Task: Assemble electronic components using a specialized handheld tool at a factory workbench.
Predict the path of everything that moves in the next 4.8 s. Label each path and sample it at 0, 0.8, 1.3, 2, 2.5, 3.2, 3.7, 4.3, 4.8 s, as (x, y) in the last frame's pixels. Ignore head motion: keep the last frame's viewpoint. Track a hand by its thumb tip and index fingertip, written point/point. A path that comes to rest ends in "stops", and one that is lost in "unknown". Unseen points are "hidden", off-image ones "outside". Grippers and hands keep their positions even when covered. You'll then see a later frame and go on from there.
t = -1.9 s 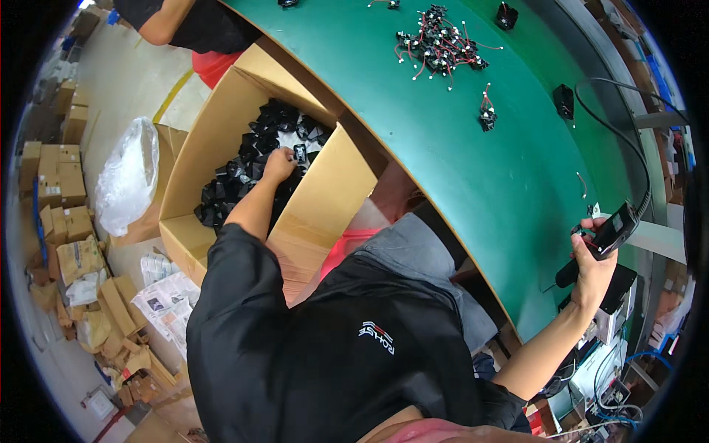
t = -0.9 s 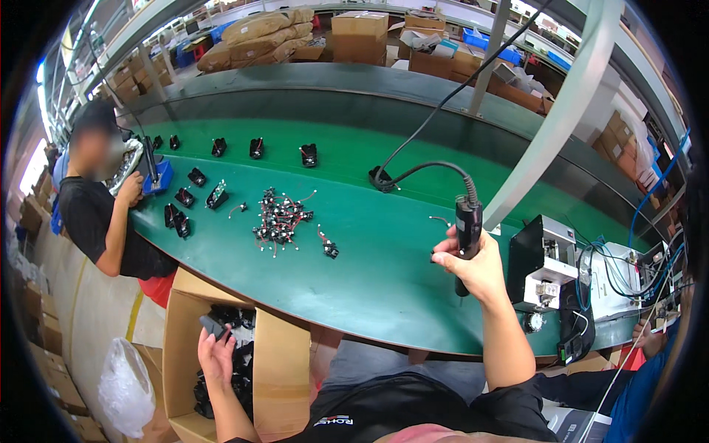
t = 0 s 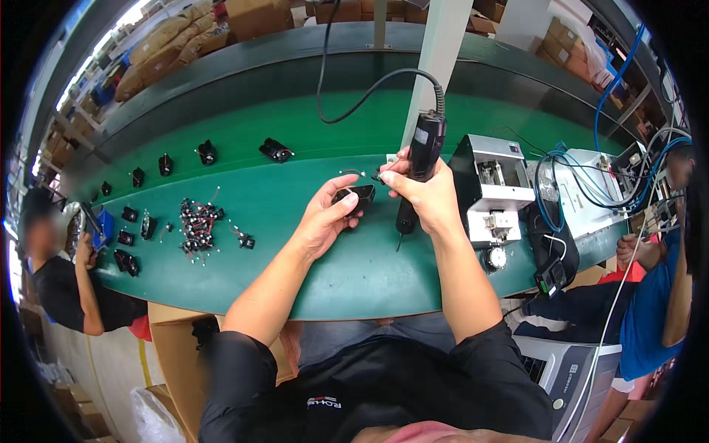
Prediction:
black corded electric screwdriver: (420, 166) (409, 180) (407, 178) (443, 196) (566, 213) (548, 235) (483, 253) (476, 240) (566, 205)
black plastic housing: (354, 198) (354, 198) (356, 200) (363, 208) (393, 242) (408, 272) (408, 275) (409, 275) (405, 269)
small circuit board with red wire: (379, 175) (368, 197) (363, 200) (366, 215) (392, 251) (408, 283) (408, 281) (409, 283) (405, 276)
left hand: (353, 194)/(356, 179) (369, 216)/(350, 172) (373, 220)/(347, 173) (382, 229)/(366, 183) (405, 269)/(401, 219) (415, 302)/(411, 252) (417, 305)/(409, 254) (416, 305)/(410, 257) (413, 295)/(405, 248)
right hand: (385, 175)/(399, 157) (377, 197)/(387, 176) (373, 197)/(387, 173) (457, 203)/(436, 173) (591, 238)/(562, 174) (601, 264)/(546, 181) (525, 298)/(461, 205) (509, 270)/(447, 203) (593, 225)/(558, 170)

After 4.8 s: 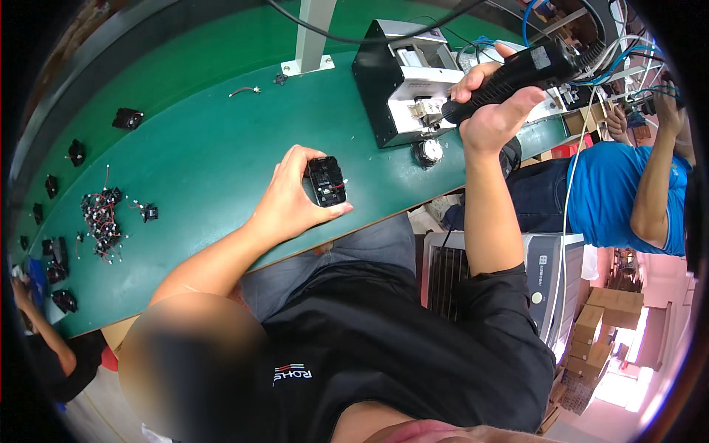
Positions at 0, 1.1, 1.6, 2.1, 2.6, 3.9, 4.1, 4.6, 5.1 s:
black corded electric screwdriver: (510, 81) (426, 125) (424, 123) (417, 134) (426, 116) outside outside outside (155, 168)
black plastic housing: (327, 182) hidden (328, 181) (321, 182) (325, 181) hidden hidden hidden (144, 92)
right hand: (549, 102)/(492, 47) (492, 161)/(383, 80) (491, 155)/(382, 81) (467, 180)/(367, 103) (486, 156)/(382, 69) outside outside/(167, 16) outside (175, 192)/(162, 154)

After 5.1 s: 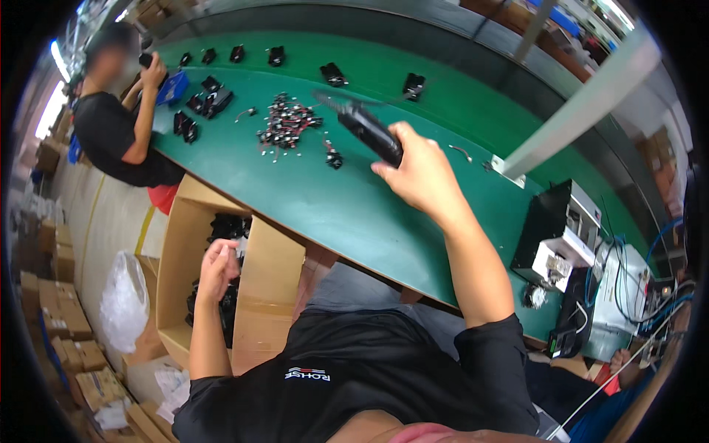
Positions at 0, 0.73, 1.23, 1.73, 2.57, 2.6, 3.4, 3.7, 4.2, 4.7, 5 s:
black corded electric screwdriver: (379, 140) (369, 125) (402, 135) (479, 137) (498, 141) (503, 145) (502, 162) (496, 162) (473, 164) (473, 164) (466, 164)
black plastic housing: hidden hidden (254, 256) (216, 218) (422, 136) (431, 140) (451, 174) (465, 170) (451, 174) (449, 174) (446, 179)
small circuit board with red wire: (333, 159) (333, 159) (380, 150) (453, 149) hidden hidden (482, 166) (478, 170) hidden hidden hidden
left hand: (222, 244)/(236, 244) (261, 260)/(255, 247) (254, 260)/(248, 261) (206, 228)/(209, 201) (419, 120)/(433, 110) (425, 123)/(437, 110) (465, 198)/(471, 153) (468, 194)/(479, 141) (455, 200)/(466, 150) (452, 203)/(463, 153) (450, 204)/(459, 156)
right hand: (378, 168)/(391, 136) (372, 153)/(379, 129) (383, 162)/(390, 137) (448, 158)/(464, 132) (479, 153)/(491, 148) (479, 154)/(491, 150) (475, 173)/(487, 163) (474, 174)/(485, 159) (465, 181)/(475, 159) (465, 183)/(475, 162) (461, 186)/(470, 163)

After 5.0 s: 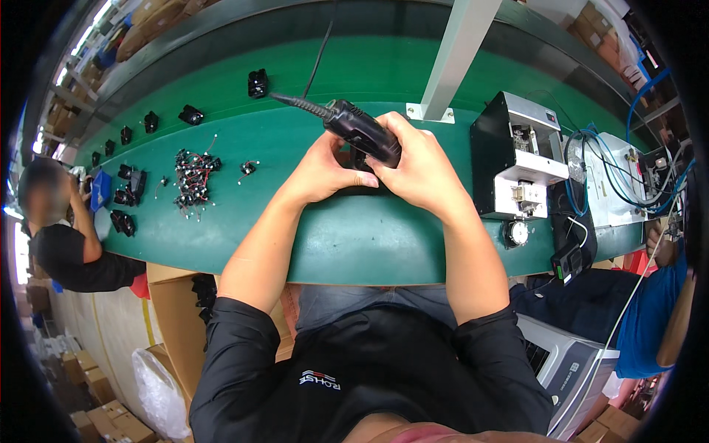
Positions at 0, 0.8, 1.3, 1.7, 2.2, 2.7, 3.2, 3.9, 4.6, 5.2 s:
black corded electric screwdriver: (369, 136) (408, 113) (409, 113) (408, 114) (401, 117) (488, 123) (498, 181) (517, 200) (512, 194) (603, 196)
black plastic housing: (360, 158) (348, 130) (353, 139) (358, 141) (362, 145) (367, 133) (398, 181) (404, 192) stops
small circuit board with red wire: hidden (377, 133) (372, 132) (370, 134) (367, 137) (376, 137) (404, 181) (404, 201) stops
left hand: (375, 184)/(366, 127) (379, 152)/(330, 100) (373, 150)/(342, 118) (375, 152)/(350, 123) (377, 156)/(356, 125) (374, 147)/(360, 112) (414, 207)/(416, 177) (414, 225)/(412, 180) (415, 230)/(398, 204) (408, 225)/(394, 202)
right hand: (374, 161)/(373, 132) (378, 140)/(393, 122) (377, 135)/(394, 121) (378, 135)/(392, 123) (374, 137)/(392, 121) (447, 113)/(467, 93) (467, 176)/(484, 148) (488, 189)/(508, 166) (481, 188)/(499, 154) (629, 226)/(601, 153)

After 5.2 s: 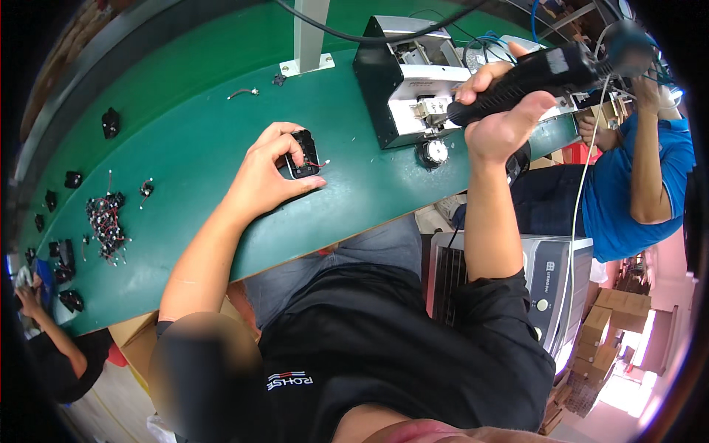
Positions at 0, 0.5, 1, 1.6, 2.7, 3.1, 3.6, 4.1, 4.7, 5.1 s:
black corded electric screwdriver: (518, 85) (506, 87) (423, 129) (409, 129) (505, 150) (438, 138) (447, 139) (430, 146) (424, 128) (414, 128)
black plastic housing: (302, 154) (330, 181) stops
small circuit board with red wire: (305, 164) (335, 190) stops
left hand: (315, 183)/(292, 165) (348, 204)/(337, 151) (353, 216)/(337, 166) (351, 217)/(336, 167) (349, 216)/(333, 161) stops
right hand: (560, 108)/(503, 45) (563, 102)/(483, 41) (495, 166)/(381, 80) (458, 170)/(357, 108) (449, 119)/(480, 65) (367, 138)/(394, 92) (373, 136)/(403, 94) (350, 153)/(380, 121) (348, 135)/(375, 95) (340, 137)/(367, 99)

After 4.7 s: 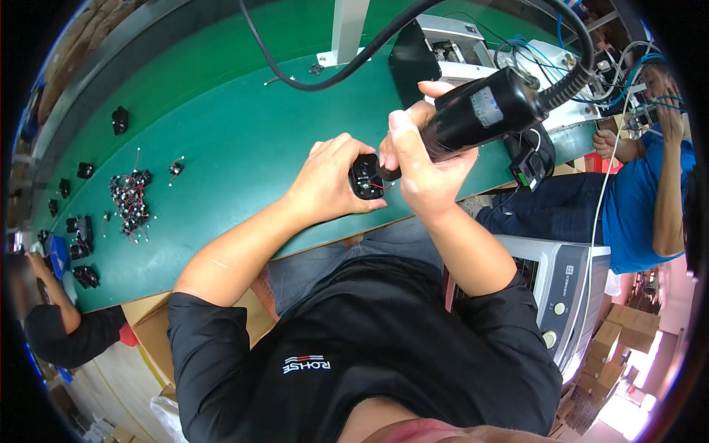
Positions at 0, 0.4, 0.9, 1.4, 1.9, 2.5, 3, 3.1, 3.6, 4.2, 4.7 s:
black corded electric screwdriver: (463, 120) (453, 120) (474, 104) (430, 150) (395, 152) (401, 158) (403, 161) (404, 161) (403, 162) (402, 162) (393, 127)
black plastic housing: (367, 177) (365, 173) (283, 73) (186, 3) stops
left hand: (376, 207)/(368, 155) (377, 202)/(366, 152) (287, 102)/(268, 65) (168, 86)/(159, 80) unknown
right hand: (391, 121)/(417, 86) (382, 123)/(409, 90) (402, 110)/(424, 74) (388, 175)/(398, 145) (360, 175)/(367, 149) (367, 181)/(373, 156) unknown

